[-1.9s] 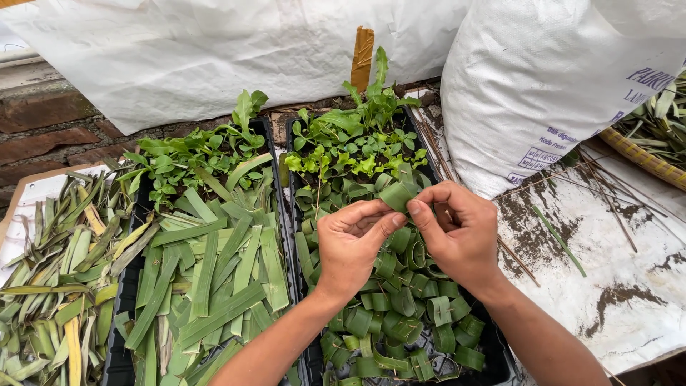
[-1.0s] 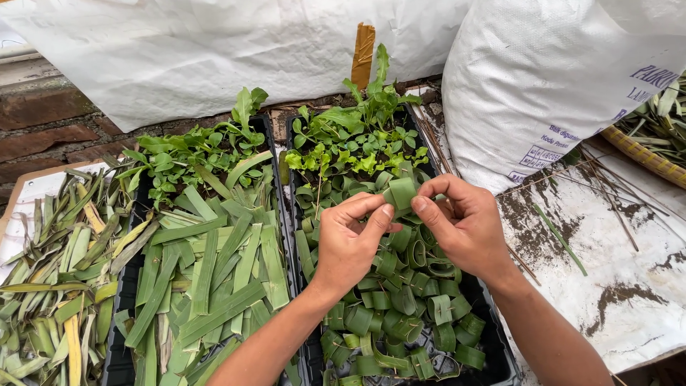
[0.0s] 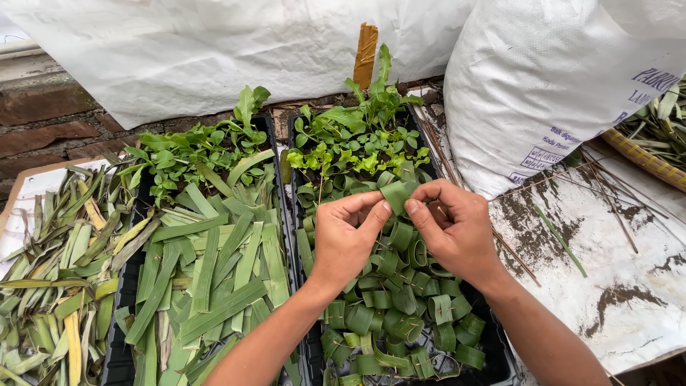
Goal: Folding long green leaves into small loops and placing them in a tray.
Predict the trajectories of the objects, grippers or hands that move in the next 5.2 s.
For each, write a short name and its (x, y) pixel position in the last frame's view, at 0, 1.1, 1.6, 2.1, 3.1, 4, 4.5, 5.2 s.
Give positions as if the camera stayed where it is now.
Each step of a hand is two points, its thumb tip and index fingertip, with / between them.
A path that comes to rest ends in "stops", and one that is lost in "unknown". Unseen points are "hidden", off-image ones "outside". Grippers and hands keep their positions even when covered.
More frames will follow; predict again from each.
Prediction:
left hand: (392, 202)/(400, 196) (395, 204)/(391, 194) (400, 208)/(380, 195) (401, 206)/(402, 196) (390, 213)/(400, 205) (383, 210)/(396, 207) (384, 205)/(393, 194) (381, 208)/(386, 208)
right hand: (410, 202)/(407, 207) (402, 205)/(403, 197) (404, 201)/(401, 206) (441, 209)/(425, 203) (409, 220)/(408, 229) (395, 212)/(396, 207) (405, 208)/(398, 209) (407, 205)/(400, 212)

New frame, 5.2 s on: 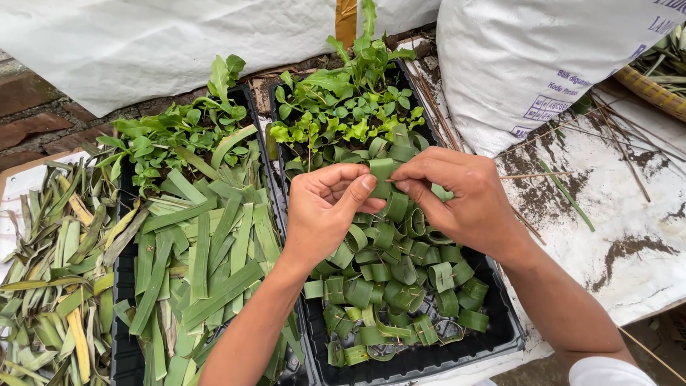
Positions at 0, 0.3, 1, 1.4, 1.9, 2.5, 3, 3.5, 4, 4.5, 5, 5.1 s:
green leaf loop: (382, 177) (384, 179) (386, 184) (387, 183) (378, 165) (375, 171) (377, 160) (374, 163) (369, 159) (367, 154) (393, 177) (394, 180)
short thin stick: (512, 177) (508, 161) (495, 169) (511, 181) (499, 196) (504, 191) (508, 177) (538, 172) (547, 168) (557, 164) (557, 163) (552, 162)
left hand: (371, 180)/(377, 179) (371, 184)/(379, 184) (376, 190)/(381, 190) (375, 192)/(382, 188) (385, 178)/(391, 181) (373, 174)/(381, 167) (373, 170)/(383, 161) (371, 173)/(378, 169) (370, 169)/(375, 157) (372, 169)/(372, 154) (383, 192)/(386, 183) (386, 193)/(387, 184)
right hand: (399, 174)/(391, 182) (397, 174)/(392, 185) (397, 177)/(400, 197) (396, 183)/(398, 190) (394, 169)/(391, 171) (391, 182)/(395, 180) (398, 163)/(395, 172) (402, 165)/(400, 176) (393, 171)/(387, 188) (408, 177)/(406, 165) (407, 189)/(405, 191) (406, 192)/(405, 195)

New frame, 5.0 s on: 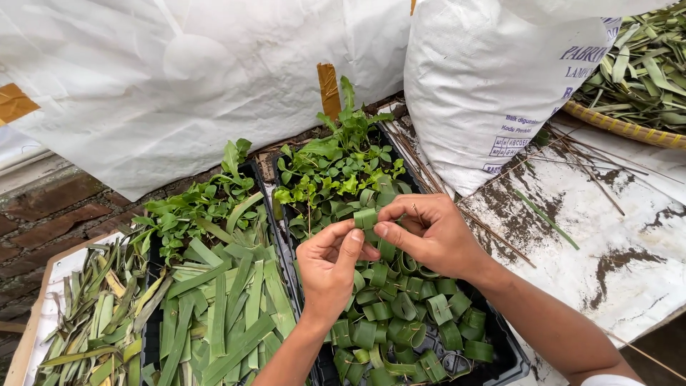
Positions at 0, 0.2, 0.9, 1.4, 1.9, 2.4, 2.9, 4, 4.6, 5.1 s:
short thin stick: (472, 193) (468, 193) (484, 181) (513, 173) (535, 167) (544, 162) (544, 162) hidden hidden hidden
long thin stick: (613, 337) (613, 337) (613, 337) hidden hidden hidden hidden hidden (308, 203) (270, 230)
left hand: (359, 233)/(363, 226) (361, 234)/(364, 226) (248, 233)/(240, 209) (254, 290)/(264, 281) (259, 307)/(264, 299) (261, 312)/(264, 304) (268, 311)/(271, 308) (278, 283)/(241, 244) (263, 233)/(267, 231) (249, 239)/(261, 236)
right hand: (376, 228)/(376, 230) (376, 230)/(376, 233) (426, 183)/(407, 188) (407, 204)/(396, 202) (465, 188)/(462, 174) (505, 203)/(494, 207) (474, 239)/(486, 251) unknown

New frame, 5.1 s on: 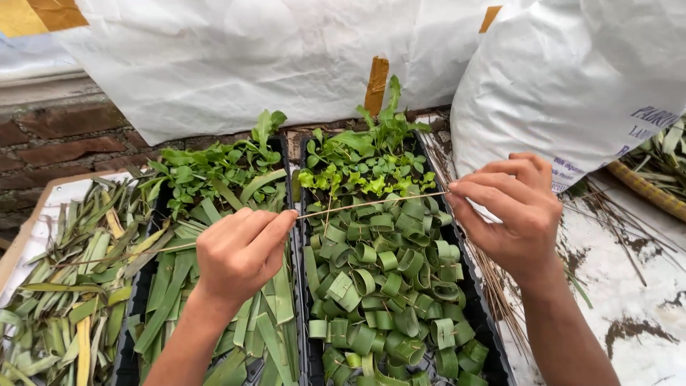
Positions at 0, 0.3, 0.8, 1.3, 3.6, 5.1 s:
long thin stick: (322, 212) (314, 224) (364, 262) (324, 221) hidden hidden
left hand: (282, 214)/(294, 214) (293, 225)/(305, 225) (351, 266)/(357, 265) (302, 223)/(309, 228) (230, 285)/(229, 290) (303, 181)/(306, 174)
right hand: (443, 195)/(451, 187) (446, 183)/(453, 184) (454, 169)/(462, 179) (457, 193)/(453, 202) unknown

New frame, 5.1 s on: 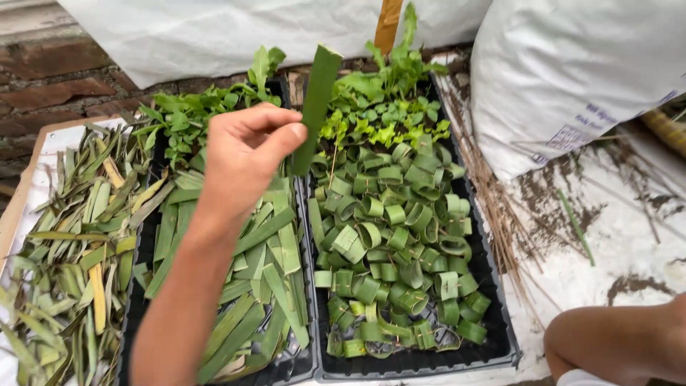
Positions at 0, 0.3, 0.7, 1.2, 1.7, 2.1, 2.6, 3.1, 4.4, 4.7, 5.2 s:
green leaf strip: (315, 109) (352, 129) (344, 151) (366, 152) (381, 175) (396, 186) (385, 174) (397, 166) (398, 169) (381, 161) (373, 158)
long thin stick: hidden hidden hidden (406, 234) (433, 195) (452, 169) (446, 169) (476, 150) (455, 174) (449, 193) (410, 181)
left hand: (307, 133)/(310, 125) (349, 143)/(350, 139) (359, 161)/(363, 164) (339, 138)/(361, 125) (373, 161)/(380, 141) (368, 173)/(391, 168) (360, 180)/(394, 177) (391, 192)/(392, 182) (397, 187)/(398, 171) (383, 177)/(388, 166) (376, 178)/(381, 161)

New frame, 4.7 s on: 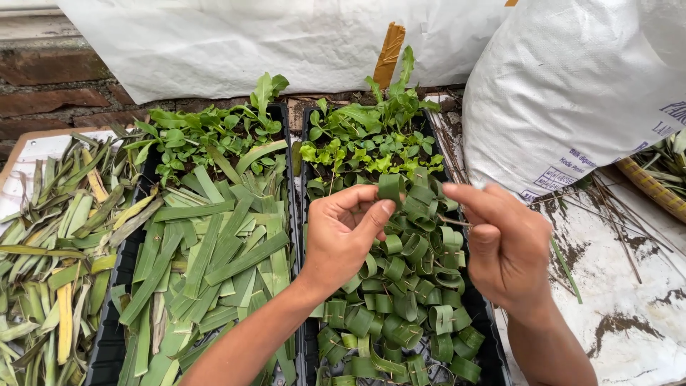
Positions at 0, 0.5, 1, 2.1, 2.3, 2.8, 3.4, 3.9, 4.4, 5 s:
green leaf strip: (390, 188) (383, 185) (404, 200) (404, 196) (421, 205) (411, 203) (399, 197) (412, 198) (415, 204) (399, 196)
long thin stick: (459, 223) (418, 209) (421, 222) hidden hidden (459, 195) hidden hidden hidden (436, 201)
left hand: (392, 204)/(396, 193) (386, 204)/(391, 188) (401, 217)/(402, 203) (405, 218)/(408, 195) (424, 234)/(422, 203) (401, 212)/(404, 207) (386, 204)/(394, 203) (407, 217)/(404, 195) (414, 216)/(416, 206) (407, 211)/(412, 199)
right hand: (486, 226)/(445, 188) (452, 225)/(425, 206) (422, 226)/(419, 214) (431, 216)/(435, 201) (420, 206)/(431, 210) (415, 211)/(419, 200) (403, 210)/(410, 202) (408, 211)/(415, 207) (418, 213)/(419, 221) (447, 210)/(437, 212)

